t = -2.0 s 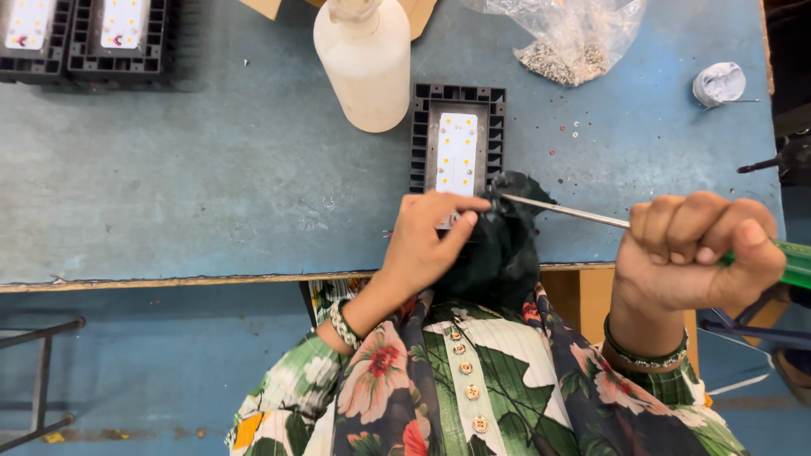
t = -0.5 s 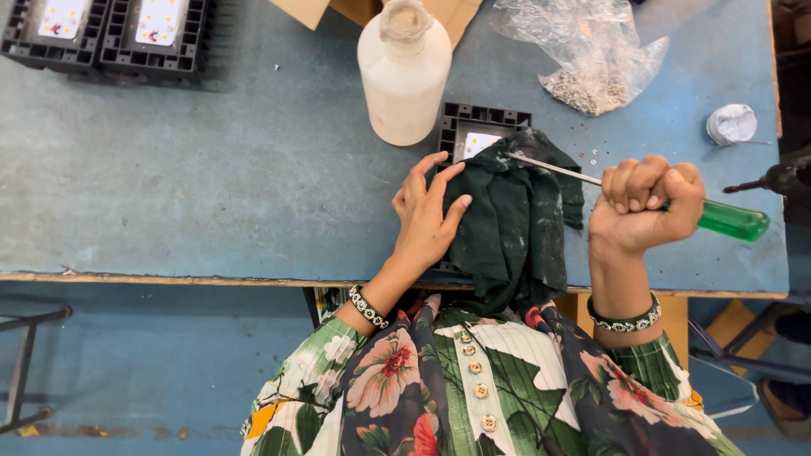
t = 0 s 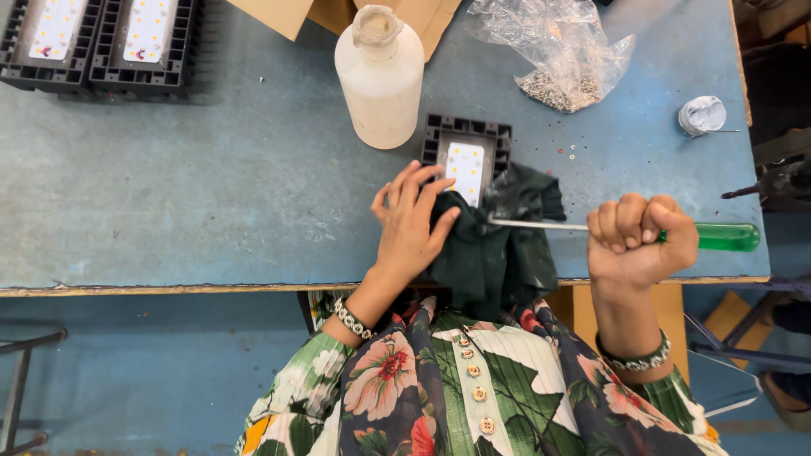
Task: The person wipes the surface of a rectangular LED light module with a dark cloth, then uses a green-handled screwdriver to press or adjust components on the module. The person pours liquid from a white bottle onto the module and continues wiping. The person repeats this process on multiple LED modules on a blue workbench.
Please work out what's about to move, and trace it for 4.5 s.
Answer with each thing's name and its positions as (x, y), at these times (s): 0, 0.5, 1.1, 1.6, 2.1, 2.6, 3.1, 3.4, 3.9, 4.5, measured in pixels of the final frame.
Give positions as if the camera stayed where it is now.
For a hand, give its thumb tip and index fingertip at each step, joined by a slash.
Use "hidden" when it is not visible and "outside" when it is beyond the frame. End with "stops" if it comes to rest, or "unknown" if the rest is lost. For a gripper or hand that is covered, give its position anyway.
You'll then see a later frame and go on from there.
dark green cloth: (497, 243) (496, 253) (502, 274) (325, 248) (317, 237) (355, 215) (387, 211) (376, 245) (318, 249) (343, 225)
green-handled screwdriver: (623, 229) (621, 270) (672, 278) (652, 253) (543, 194) (522, 190) stops
black rectangular LED module: (463, 187) (460, 198) (449, 208) (449, 208) (449, 208) (449, 208) (456, 215) (455, 209) (453, 218) (454, 217)
left hand: (453, 213)/(449, 184) (452, 227)/(451, 202) (461, 332)/(463, 309) (271, 264)/(263, 252) (269, 218)/(263, 214) (433, 229)/(436, 208) (475, 202)/(473, 192) (449, 295)/(456, 282) (397, 228)/(415, 206) (419, 203)/(436, 187)
right hand: (663, 209)/(650, 244) (648, 263)/(638, 285) (765, 267)/(746, 294) (675, 239)/(670, 261) (507, 226)/(526, 206) (496, 246)/(507, 215) (473, 258)/(492, 216) (475, 253)/(489, 215) (477, 256)/(485, 224) (478, 256)/(485, 226)

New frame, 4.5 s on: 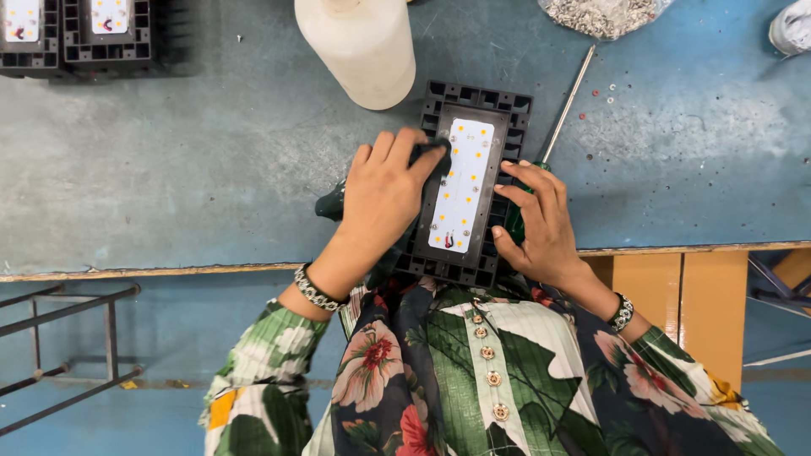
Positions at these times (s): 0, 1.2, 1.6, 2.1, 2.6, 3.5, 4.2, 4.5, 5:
dark green cloth: (335, 203) (370, 169) (371, 165) (367, 164) (361, 168) (372, 165) (340, 161) (375, 228) (332, 173)
left hand: (420, 170)/(439, 147) (463, 158)/(486, 129) (466, 152)/(484, 122) (461, 141)/(466, 116) (454, 139)/(463, 111) (465, 146)/(464, 135) (431, 146)/(442, 142) (388, 145)/(410, 139) (423, 159)/(426, 153)

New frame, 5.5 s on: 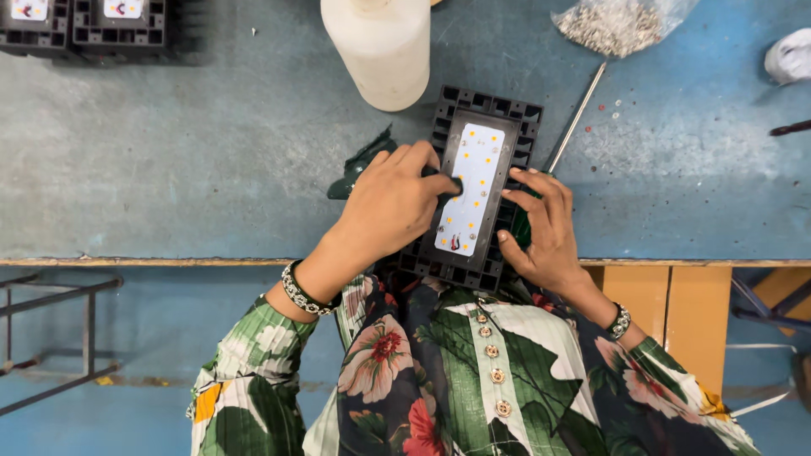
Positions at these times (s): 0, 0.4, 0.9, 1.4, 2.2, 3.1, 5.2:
dark green cloth: (361, 167) (365, 175) (366, 176) (371, 194) (373, 186) (376, 196) (376, 199)
left hand: (432, 196)/(453, 190) (429, 232)/(446, 221) (386, 236)/(406, 231) (418, 255)/(432, 245) (346, 194)/(361, 175) (352, 200)/(365, 184) (353, 202)/(364, 185)
right hand: (500, 229)/(508, 194) (502, 226)/(508, 190) (503, 224)/(509, 189) (504, 223)/(508, 187) (538, 239)/(538, 224) outside/(519, 455) outside

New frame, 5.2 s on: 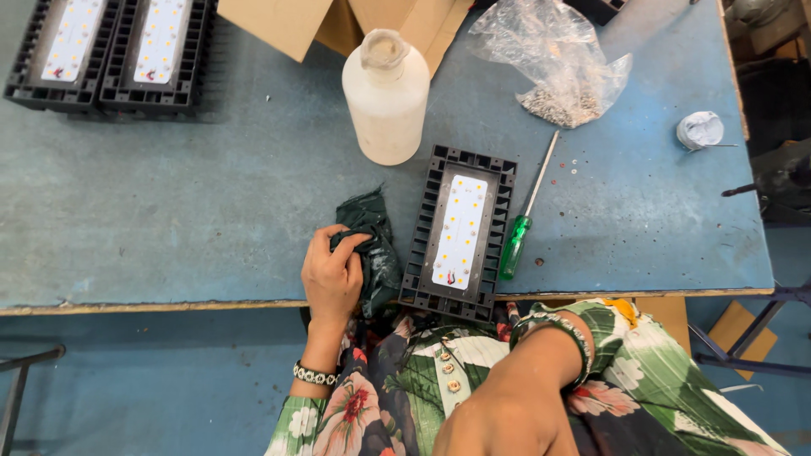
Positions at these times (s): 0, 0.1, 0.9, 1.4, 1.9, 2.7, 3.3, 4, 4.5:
dark green cloth: (371, 247) (371, 247) (363, 246) (369, 226) (370, 221) (396, 237) stops
black rectangular LED module: (460, 232) (460, 232) (452, 225) (465, 219) (463, 220) (474, 207) (555, 112) (639, 74) (739, 6)
left hand: (350, 249)/(361, 234) (350, 250)/(362, 235) (343, 251)/(356, 235) (422, 264)/(437, 257) (413, 243)/(432, 245) (380, 236)/(396, 220) (383, 233)/(400, 214) (382, 237)/(396, 221) (385, 240)/(400, 222)
right hand: outside outside (460, 313)/(454, 297) (471, 305)/(468, 280) (467, 305)/(468, 278) (479, 285)/(454, 248) (535, 125)/(545, 72) (620, 106)/(646, 29) (713, 7)/(776, 1)

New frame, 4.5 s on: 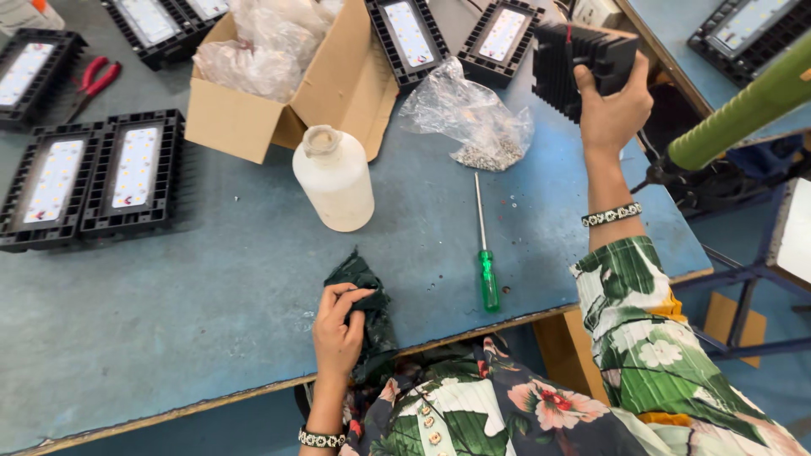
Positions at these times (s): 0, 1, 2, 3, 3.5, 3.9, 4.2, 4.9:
dark green cloth: (367, 310) (374, 322) (376, 320) (369, 323) (359, 316) (360, 314) (337, 338) (270, 287)
black rectangular LED module: (580, 70) (543, 13) (560, 50) (512, 83) stops
left hand: (356, 311)/(366, 291) (367, 321)/(376, 304) (365, 314)/(372, 298) (364, 309)/(369, 297) (358, 309)/(362, 295) (352, 310)/(358, 295) (270, 300)/(274, 291) (193, 218)/(156, 195)
right hand: (573, 67)/(618, 55) (527, 40)/(560, 21) (529, 114)/(533, 74) (494, 75)/(499, 53) outside unknown

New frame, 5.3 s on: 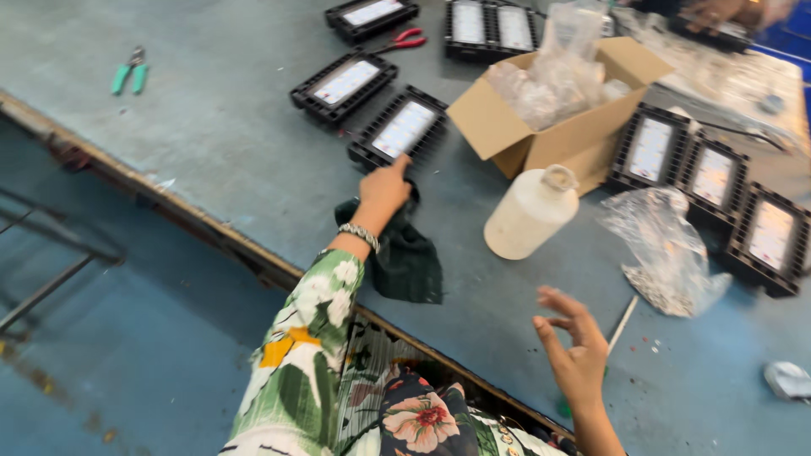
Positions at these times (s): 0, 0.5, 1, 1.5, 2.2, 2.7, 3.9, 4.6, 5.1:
dark green cloth: (400, 251) (401, 325) (403, 329) (416, 350) (416, 347) (416, 349) (413, 352) (410, 348) (411, 324)
black rectangular LED module: (403, 129) (450, 218) (458, 230) (484, 280) stops
white plastic bottle: (531, 213) (551, 226) (578, 240) (583, 265) (597, 273) (602, 268) (589, 265) (570, 260) (581, 250)
left hand: (405, 186)/(406, 162) (429, 283)/(436, 257) (432, 300)/(442, 273) (424, 329)/(447, 307) (421, 326)/(446, 300) (420, 327)/(444, 302) (418, 329)/(443, 303) (419, 326)/(439, 296) (410, 300)/(410, 282)
right hand: (537, 319)/(552, 292) (522, 238)/(609, 205) (547, 261)/(593, 222) (557, 291)/(564, 252) (572, 303)/(559, 271) (576, 300)/(558, 271) (567, 298)/(547, 269) (554, 293)/(550, 248) (561, 280)/(552, 238)

